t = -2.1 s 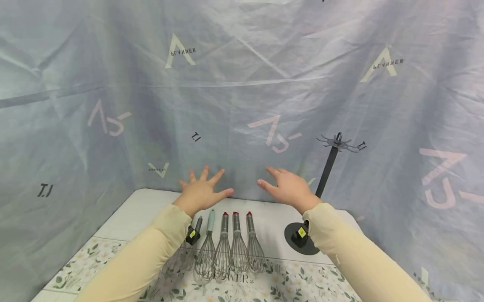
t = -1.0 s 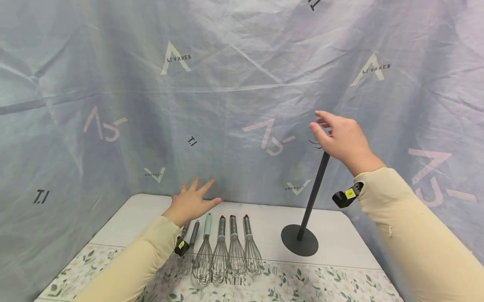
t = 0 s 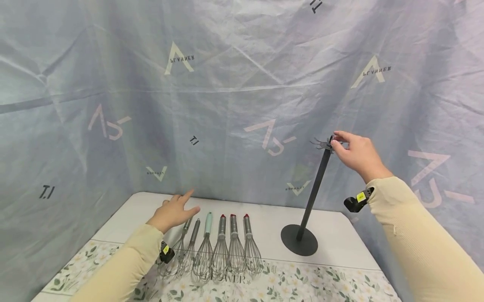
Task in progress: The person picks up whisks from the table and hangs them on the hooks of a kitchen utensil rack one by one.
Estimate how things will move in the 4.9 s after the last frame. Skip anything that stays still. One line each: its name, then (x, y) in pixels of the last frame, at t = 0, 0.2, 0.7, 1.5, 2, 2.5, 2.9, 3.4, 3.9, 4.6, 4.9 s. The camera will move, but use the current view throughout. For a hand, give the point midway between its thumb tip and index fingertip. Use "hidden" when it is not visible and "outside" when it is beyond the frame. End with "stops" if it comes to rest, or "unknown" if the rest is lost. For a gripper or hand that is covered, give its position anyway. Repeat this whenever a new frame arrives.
large steel whisk: (181, 238) (181, 238) (181, 238) (181, 238) (181, 237) (182, 235) (183, 235) (182, 233) (181, 230) (180, 225) (179, 224)
left hand: (196, 199) (192, 202) (185, 215) (183, 220) (184, 221) (185, 226) (185, 228) (185, 227) (185, 220) (185, 210) (184, 208)

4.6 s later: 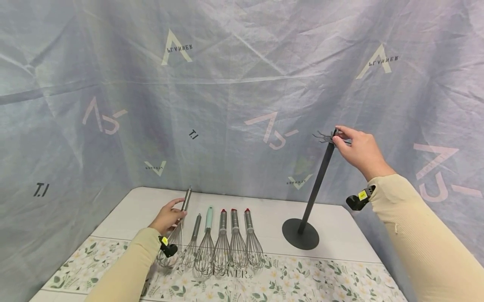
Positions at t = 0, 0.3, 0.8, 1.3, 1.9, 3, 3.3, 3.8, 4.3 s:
large steel whisk: (180, 222) (179, 221) (178, 215) (181, 208) (184, 203) (198, 192) (205, 190) (218, 182) (227, 180)
left hand: (185, 206) (184, 204) (183, 198) (185, 191) (188, 186) (201, 174) (208, 170) (222, 165) (233, 163)

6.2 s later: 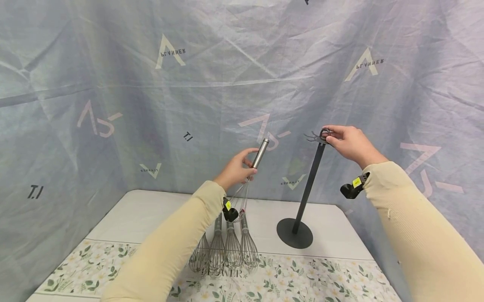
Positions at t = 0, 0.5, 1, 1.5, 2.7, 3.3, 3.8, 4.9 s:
large steel whisk: (250, 176) (261, 174) (270, 173) (277, 172) (288, 175) (301, 179) stops
left hand: (259, 159) (271, 159) (281, 158) (288, 158) (295, 162) (297, 172) (299, 178) (298, 185)

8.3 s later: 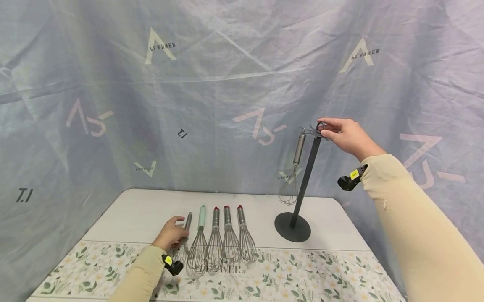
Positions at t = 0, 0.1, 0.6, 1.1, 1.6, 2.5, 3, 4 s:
small steel whisk: (185, 237) (185, 237) (185, 238) (185, 235) (183, 228) (192, 210) (201, 202) (216, 186)
left hand: (186, 226) (187, 226) (187, 229) (187, 226) (185, 217) (195, 199) (203, 190) (219, 176)

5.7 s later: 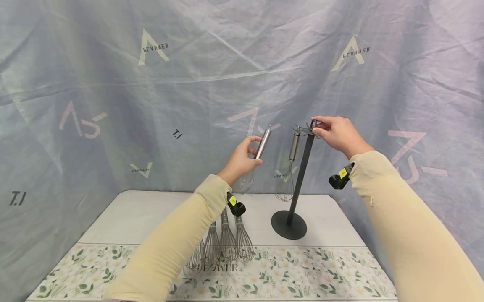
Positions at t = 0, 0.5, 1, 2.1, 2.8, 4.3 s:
small steel whisk: (256, 160) (267, 159) (273, 159) (281, 163) (286, 165) (289, 167)
left hand: (263, 150) (275, 151) (282, 151) (286, 155) (289, 171) (291, 182)

